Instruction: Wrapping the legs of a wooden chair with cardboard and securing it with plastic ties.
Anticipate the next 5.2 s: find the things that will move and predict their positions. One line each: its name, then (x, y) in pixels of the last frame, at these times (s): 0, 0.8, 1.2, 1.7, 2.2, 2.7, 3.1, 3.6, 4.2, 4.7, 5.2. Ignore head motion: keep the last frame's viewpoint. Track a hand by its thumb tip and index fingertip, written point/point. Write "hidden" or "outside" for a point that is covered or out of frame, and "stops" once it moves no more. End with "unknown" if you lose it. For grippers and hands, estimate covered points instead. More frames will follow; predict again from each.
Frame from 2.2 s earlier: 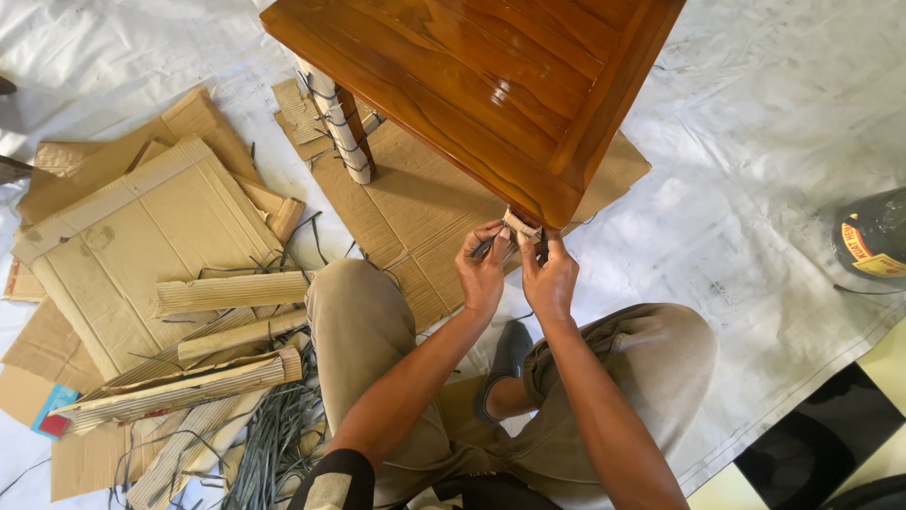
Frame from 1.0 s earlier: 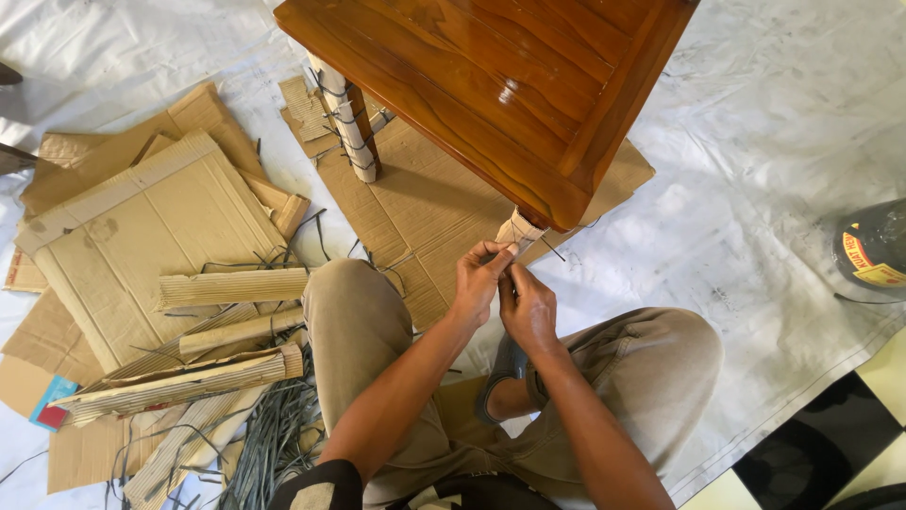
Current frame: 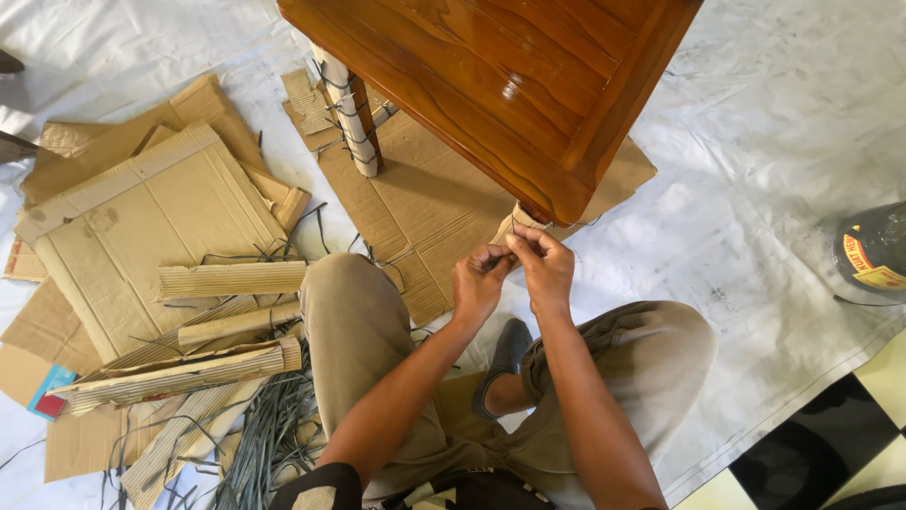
dark grey plastic tie: (511, 244) (514, 241) (518, 237) (520, 236) (521, 231) (525, 234) (525, 237) (529, 232) (536, 235) (528, 230) (528, 235)
left hand: (516, 259)/(516, 252) (512, 255)/(514, 249) (517, 242)/(515, 242) (519, 227)/(520, 233) (519, 237)/(521, 231) (521, 257)/(514, 259) (511, 246)/(509, 252) (509, 241)/(504, 247) (525, 259)/(519, 268) (511, 230)/(504, 237) (525, 258)/(522, 262)
right hand: (508, 237)/(514, 228) (520, 244)/(518, 236) (524, 244)/(523, 238) (529, 241)/(528, 242) (528, 240)/(529, 237) (531, 249)/(527, 240) (538, 250)/(536, 242) (552, 240)/(549, 234) (552, 234)/(551, 232) (549, 250)/(540, 242) (538, 248)/(534, 237)

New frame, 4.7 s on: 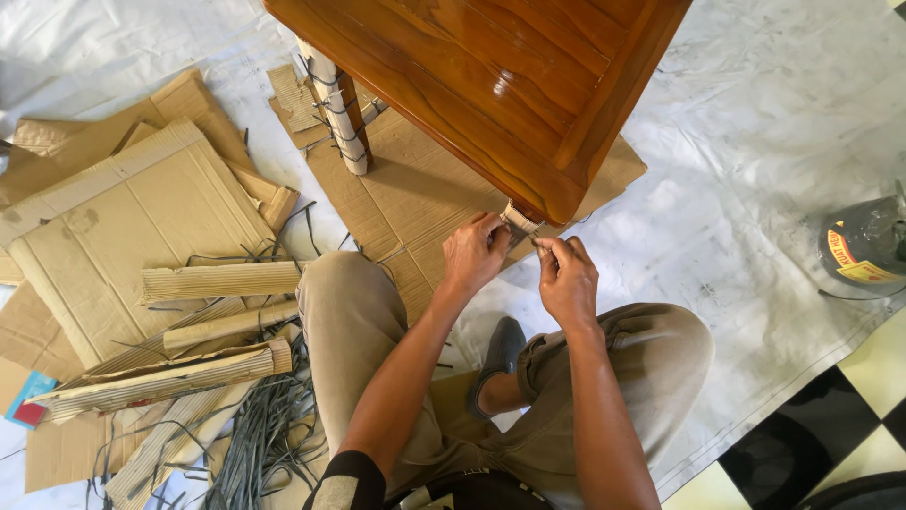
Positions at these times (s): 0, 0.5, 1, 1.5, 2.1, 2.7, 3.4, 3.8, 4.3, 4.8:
left hand: (505, 231)/(499, 238) (519, 259)/(516, 263) (524, 250)/(518, 255) (515, 240)/(523, 236) (513, 238)/(520, 236) (514, 237)/(521, 234) (508, 245)/(513, 236) (500, 234)/(503, 227) (496, 221)/(498, 217) (509, 223)/(503, 215)
right hand: (544, 251)/(535, 243) (532, 249)/(528, 238) (522, 249)/(517, 239) (523, 242)/(517, 243) (525, 243)/(530, 239) (522, 246)/(522, 236) (522, 250)/(519, 241) (533, 245)/(536, 238) (542, 241)/(553, 238) (545, 246)/(544, 244)

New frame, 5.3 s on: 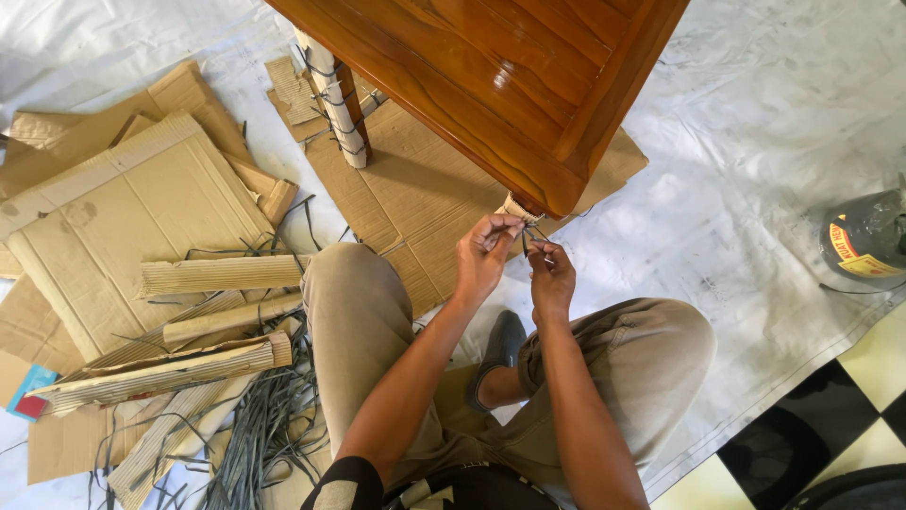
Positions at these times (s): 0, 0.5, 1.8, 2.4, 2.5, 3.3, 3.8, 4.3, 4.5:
dark grey plastic tie: hidden hidden (397, 313) (382, 327) (388, 325) (398, 302) (428, 288) (456, 283) (458, 270)
left hand: (516, 229)/(518, 220) (497, 229)/(499, 221) (388, 298)/(387, 295) (359, 321)/(353, 317) (358, 325)/(347, 319) (393, 303)/(392, 301) (424, 294)/(426, 286) (455, 271)/(453, 271) (482, 275)/(479, 276)
right hand: (530, 249)/(533, 249) (524, 255)/(523, 252) (402, 318)/(402, 312) (391, 327)/(391, 323) (393, 324)/(393, 320) (394, 284)/(392, 290) (424, 279)/(426, 282) (466, 294)/(465, 287) (481, 280)/(474, 268)

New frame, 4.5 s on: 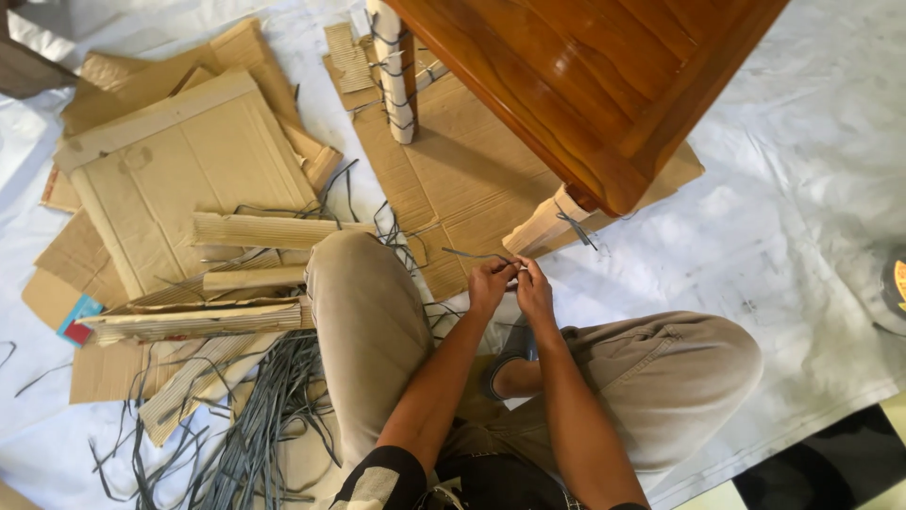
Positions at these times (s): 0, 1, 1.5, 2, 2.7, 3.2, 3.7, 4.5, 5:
dark grey plastic tie: (495, 258) (573, 243) (538, 225) (540, 236) (534, 241) (536, 245) (537, 249) (568, 254) (567, 253)
left hand: (519, 266)/(515, 267) (536, 191)/(543, 182) (521, 214)/(519, 214) (529, 232)/(526, 232) (542, 247)/(536, 248) (548, 259)/(545, 253) (542, 259)/(543, 250) (524, 207)/(530, 163) (526, 207)/(533, 198)
right hand: (519, 271)/(512, 257) (573, 206)/(572, 204) (576, 224)/(573, 226) (561, 245)/(554, 246) (532, 261)/(527, 263) (544, 242)/(548, 240) (554, 241)/(557, 243) (574, 214)/(574, 208) (570, 215)/(572, 206)

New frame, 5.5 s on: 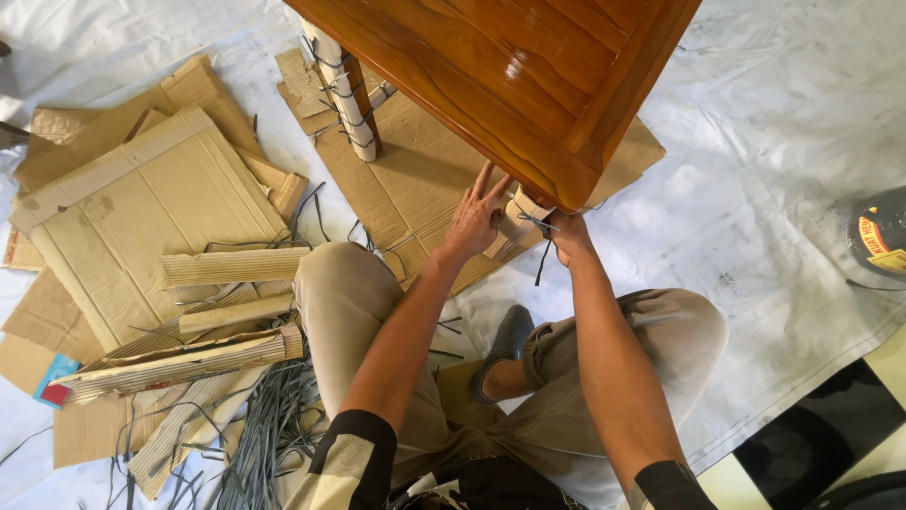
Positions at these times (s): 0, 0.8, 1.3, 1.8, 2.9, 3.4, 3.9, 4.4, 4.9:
dark grey plastic tie: (545, 254) (499, 224) (510, 247) (509, 258) (515, 259) (510, 247) (513, 246) (510, 250) (510, 235)
left hand: (495, 215)/(512, 171) (496, 223)/(496, 224) (511, 239)/(506, 243) (524, 249)/(519, 249) (509, 284)/(515, 274) (506, 245)/(507, 240) (506, 236)/(512, 243) (506, 258)/(507, 256) (490, 234)/(489, 239)
right hand: (547, 210)/(546, 201) (552, 226)/(554, 224) (527, 251)/(522, 254) (514, 272)/(508, 274) (522, 252)/(518, 244) (517, 252)/(515, 252) (519, 250)/(520, 251) (514, 253)/(515, 252) (525, 243)/(527, 245)

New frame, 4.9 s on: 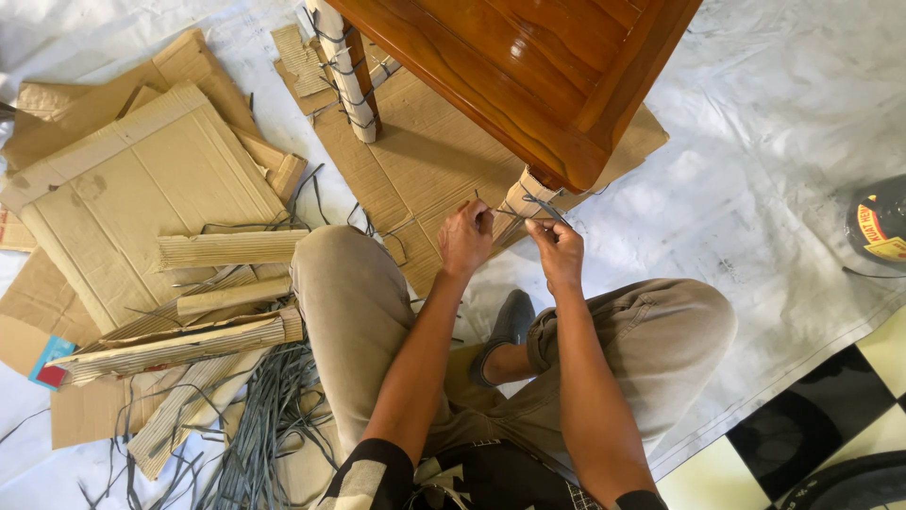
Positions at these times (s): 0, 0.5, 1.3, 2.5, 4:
left hand: (491, 214)/(489, 219) (488, 202)/(486, 208) (515, 223)/(517, 230) (517, 221)/(515, 222) (510, 234)/(517, 219)

